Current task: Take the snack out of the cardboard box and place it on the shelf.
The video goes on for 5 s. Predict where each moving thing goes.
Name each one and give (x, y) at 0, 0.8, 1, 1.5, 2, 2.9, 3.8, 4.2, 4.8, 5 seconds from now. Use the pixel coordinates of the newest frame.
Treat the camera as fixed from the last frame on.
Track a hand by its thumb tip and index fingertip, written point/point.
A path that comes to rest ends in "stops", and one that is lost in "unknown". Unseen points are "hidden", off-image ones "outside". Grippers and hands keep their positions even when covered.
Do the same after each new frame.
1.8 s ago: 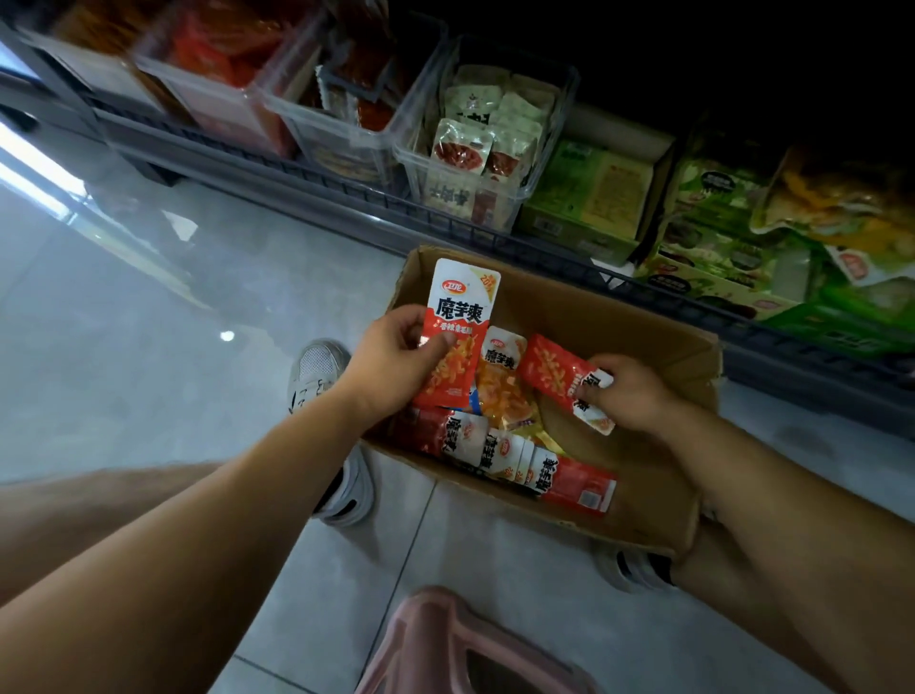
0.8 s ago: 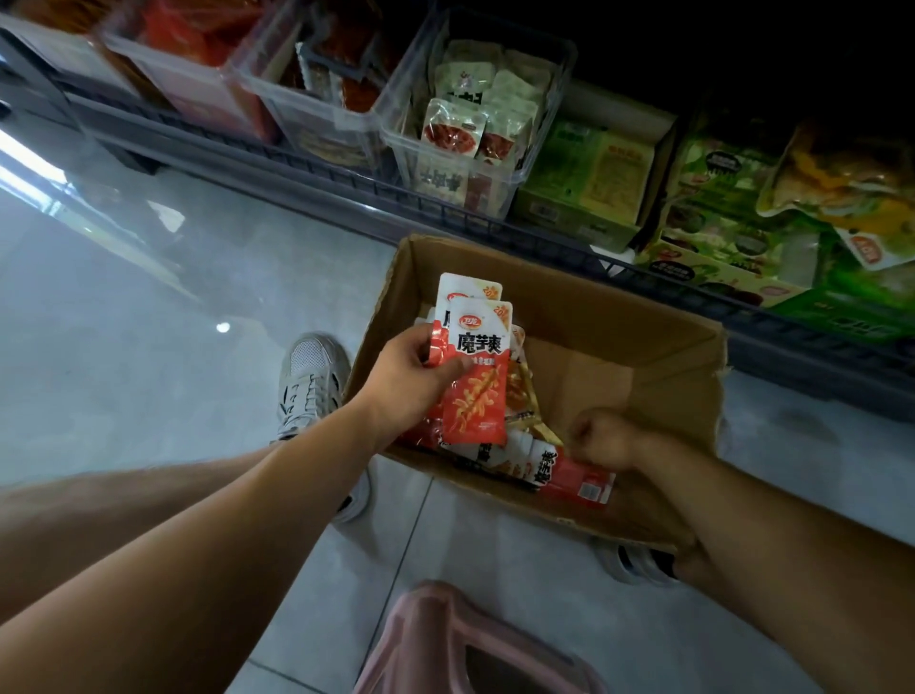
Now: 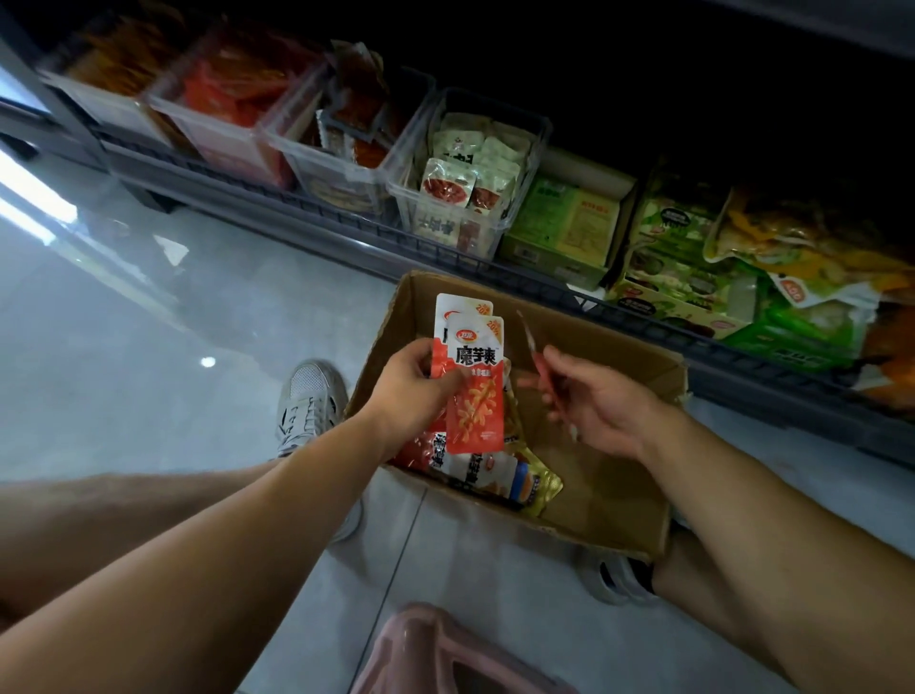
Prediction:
red and white snack packet: (456, 361) (472, 325) (454, 297) (325, 347) (352, 341) (396, 346) (522, 245) outside outside outside
red and white snack packet: (475, 384) (483, 333) (466, 305) (334, 350) (360, 343) (403, 351) (538, 250) hidden hidden hidden
red and white snack packet: (548, 378) (500, 341) (477, 306) (332, 343) (360, 334) (406, 353) (572, 230) hidden hidden hidden
red and white snack packet: (423, 452) (423, 452) (423, 452) (423, 452) (441, 417) (489, 379) (588, 239) outside hidden hidden
left hand: (469, 367)/(462, 350) (484, 328)/(486, 322) (470, 296)/(469, 283) (343, 349)/(333, 334) (371, 338)/(357, 321) (419, 347)/(406, 326) (550, 237)/(536, 228) outside outside outside
right hand: (541, 357)/(528, 364) (489, 312)/(500, 319) (498, 292)/(487, 282) (465, 439)/(470, 434) (470, 396)/(473, 409) (526, 381)/(501, 366) (593, 238)/(598, 205) outside outside outside

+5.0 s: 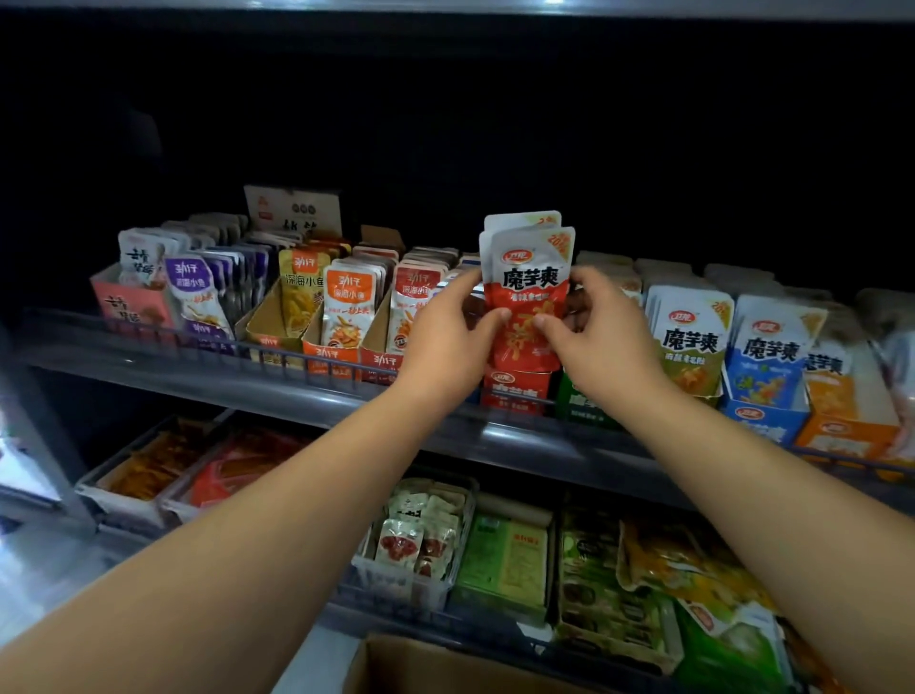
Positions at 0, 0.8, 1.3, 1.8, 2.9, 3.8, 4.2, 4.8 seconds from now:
red and white snack packet: (528, 301) (536, 311) (530, 317) (530, 329) (527, 333) (526, 335) (527, 334) hidden
left hand: (506, 302)/(498, 264) (507, 322)/(501, 260) (498, 328)/(502, 281) (513, 342)/(503, 317) (510, 354)/(505, 338) (507, 348)/(488, 346) (493, 368)/(474, 372) outside
right hand: (536, 308)/(554, 269) (528, 341)/(550, 286) (534, 325)/(556, 274) (542, 318)/(588, 229) (522, 335)/(546, 264) (532, 348)/(580, 275) (529, 437)/(536, 418) outside

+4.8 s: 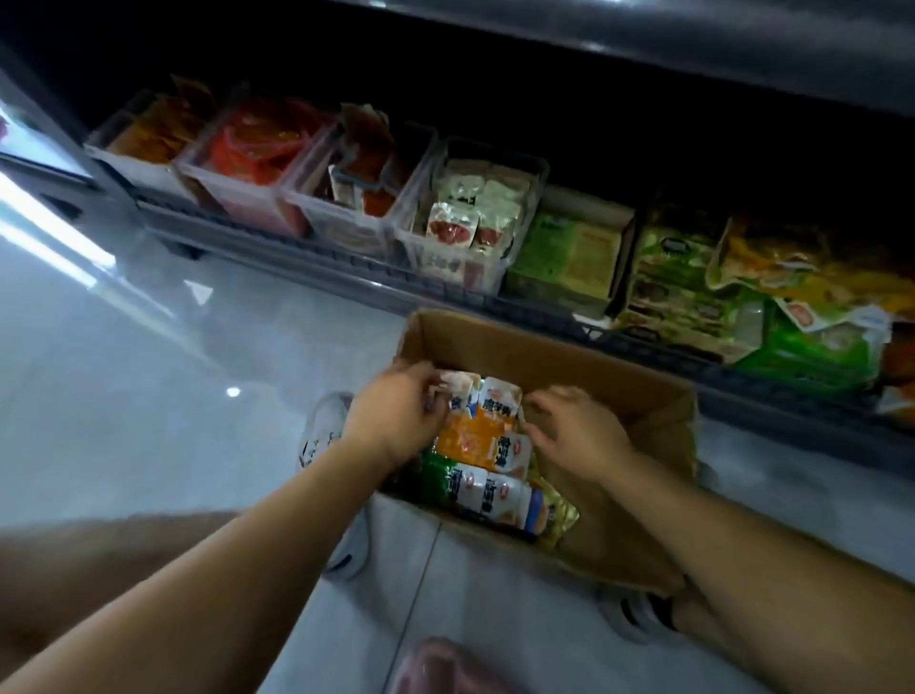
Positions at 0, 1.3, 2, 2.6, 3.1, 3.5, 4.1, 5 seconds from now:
orange and white snack packet: (482, 444) (483, 430) (385, 360) (382, 368) (405, 368) (416, 381) (433, 375) (380, 378)
orange and white snack packet: (495, 411) (495, 411) (495, 411) (486, 420) (505, 378) (503, 364) (496, 367) (398, 375)
left hand: (447, 391)/(440, 382) (435, 425)/(432, 409) (376, 365)/(383, 366) (381, 385)/(376, 374) (408, 385)/(400, 366) (419, 405)/(426, 376) (438, 400)/(419, 389) (401, 383)/(389, 362)
right hand: (522, 420)/(523, 396) (505, 439)/(508, 425) (503, 386)/(501, 385) (477, 418)/(493, 403) (496, 366)/(497, 361) (495, 350)/(494, 352) (490, 356)/(478, 350) (497, 395)/(494, 395)

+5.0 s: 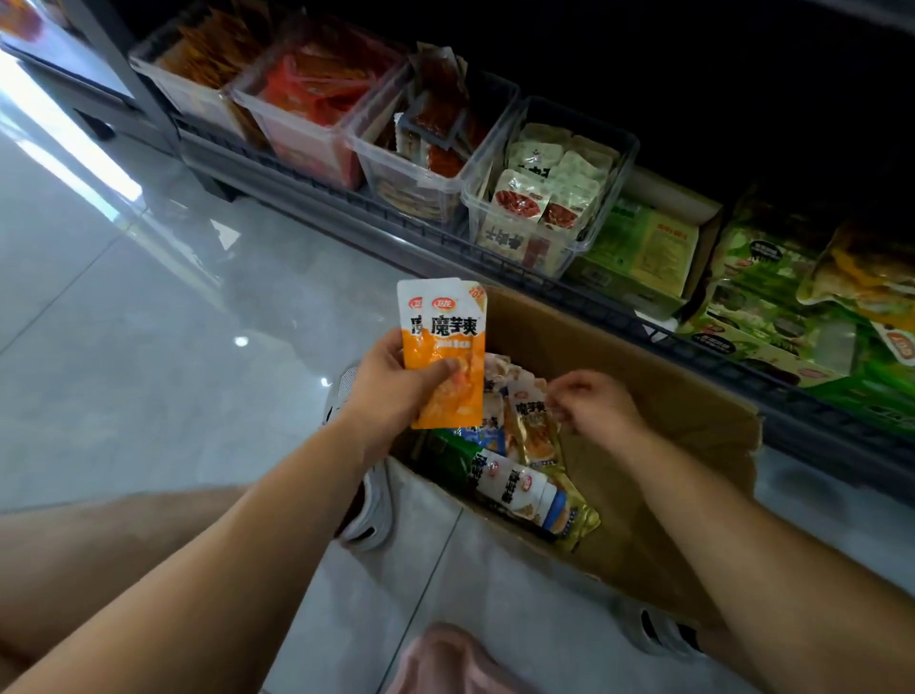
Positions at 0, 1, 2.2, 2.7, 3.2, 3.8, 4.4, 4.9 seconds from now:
orange and white snack packet: (432, 353) (432, 356) (430, 361) (432, 357) (405, 357) (405, 359) (442, 370) (415, 358)
orange and white snack packet: (452, 353) (448, 350) (447, 356) (451, 354) (418, 353) (420, 352) (459, 365) (433, 352)
orange and white snack packet: hidden (527, 426) (552, 406) (563, 355) (439, 346) (433, 346) (473, 358) (445, 347)
orange and white snack packet: hidden hidden (512, 413) (512, 413) (512, 413) (520, 404) (491, 357) (460, 346)
olive-yellow and white snack packet: (533, 424) (554, 435) hidden (586, 445) (586, 445) (586, 445) (586, 445) (549, 431)
left hand: (456, 363)/(442, 337) (454, 360)/(438, 337) (449, 364)/(437, 339) (454, 362)/(443, 337) (437, 362)/(420, 338) (430, 352)/(413, 333) (468, 370)/(458, 350) (439, 359)/(426, 336)
right hand: (548, 387)/(544, 386) (563, 441)/(598, 414) (575, 404)/(571, 402) (582, 329)/(584, 320) (538, 352)/(532, 352) (521, 397)/(518, 394) (502, 354)/(507, 344) (574, 428)/(575, 418)

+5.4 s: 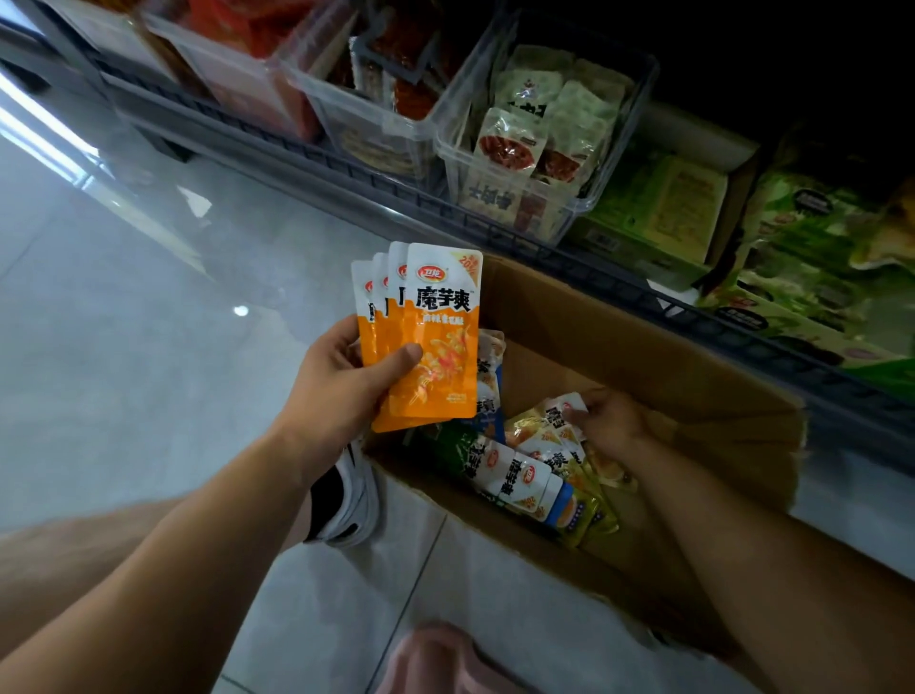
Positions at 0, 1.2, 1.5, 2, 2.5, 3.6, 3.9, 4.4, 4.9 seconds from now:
orange and white snack packet: (386, 346) (347, 346) (346, 341) (344, 340) (346, 335) (500, 344) (435, 386) (380, 381) (407, 381)
orange and white snack packet: (405, 338) (364, 336) (364, 330) (362, 329) (368, 327) (525, 338) (459, 381) (403, 371) (431, 373)
orange and white snack packet: (420, 329) (379, 327) (381, 321) (379, 319) (386, 315) (551, 331) (482, 374) (423, 362) (452, 365)
orange and white snack packet: (437, 331) (396, 322) (401, 316) (401, 313) (408, 311) (586, 340) (506, 377) (445, 362) (472, 366)
blue and white snack packet: (485, 418) (478, 415) (526, 400) (572, 422) stops
left hand: (415, 345)/(402, 318) (371, 337)/(356, 314) (377, 333)/(365, 310) (378, 332)/(367, 311) (383, 328)/(367, 302) (543, 368)/(533, 324) (477, 398)/(464, 360) (418, 384)/(405, 353) (447, 384)/(431, 351)
right hand: (565, 411)/(569, 409) (461, 384)/(475, 369) (532, 405)/(542, 392) (472, 462)/(475, 391) (544, 478)/(551, 464) (642, 383)/(630, 376) (585, 491)/(582, 480) (548, 486)/(554, 482) (654, 451)/(647, 428)

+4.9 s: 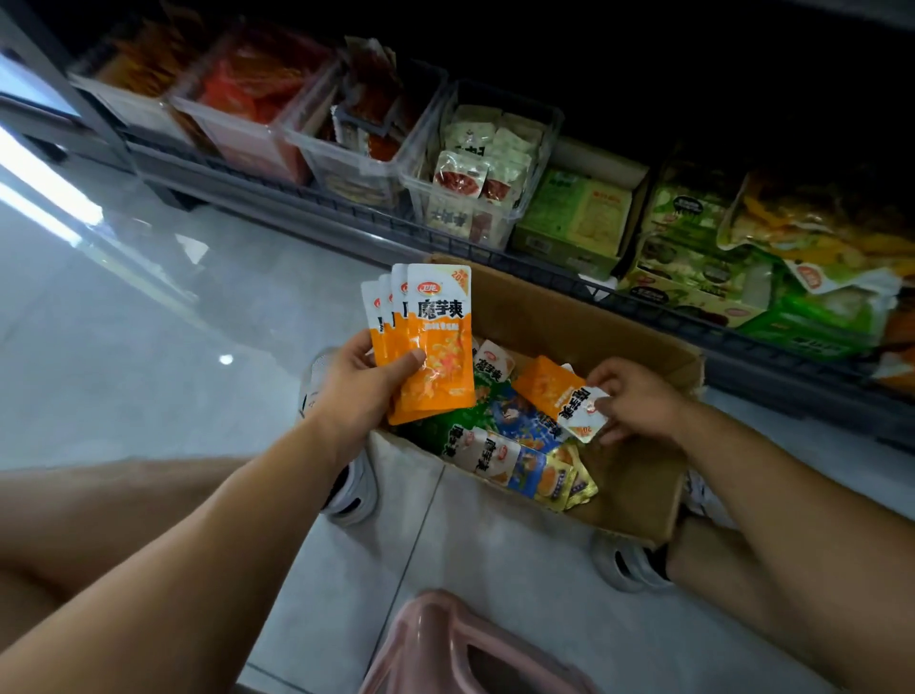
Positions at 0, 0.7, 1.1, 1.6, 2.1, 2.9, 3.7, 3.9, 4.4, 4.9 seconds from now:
orange and white snack packet: (389, 352) (506, 351) (540, 344) (693, 216) hidden hidden hidden hidden hidden hidden
orange and white snack packet: (407, 345) (526, 347) (562, 342) hidden hidden hidden hidden hidden hidden hidden
orange and white snack packet: (423, 338) (544, 340) (581, 334) hidden hidden hidden hidden hidden hidden hidden
orange and white snack packet: (439, 336) (561, 343) (601, 337) hidden hidden hidden hidden hidden hidden hidden
orange and white snack packet: (562, 398) (603, 354) (631, 346) (782, 233) outside outside outside outside outside outside
left hand: (420, 350)/(407, 330) (542, 360)/(539, 326) (586, 362)/(578, 323) (750, 246)/(729, 183) unknown
right hand: (595, 405)/(588, 388) (626, 280)/(636, 248) (640, 256)/(663, 228) (834, 223)/(818, 180) unknown

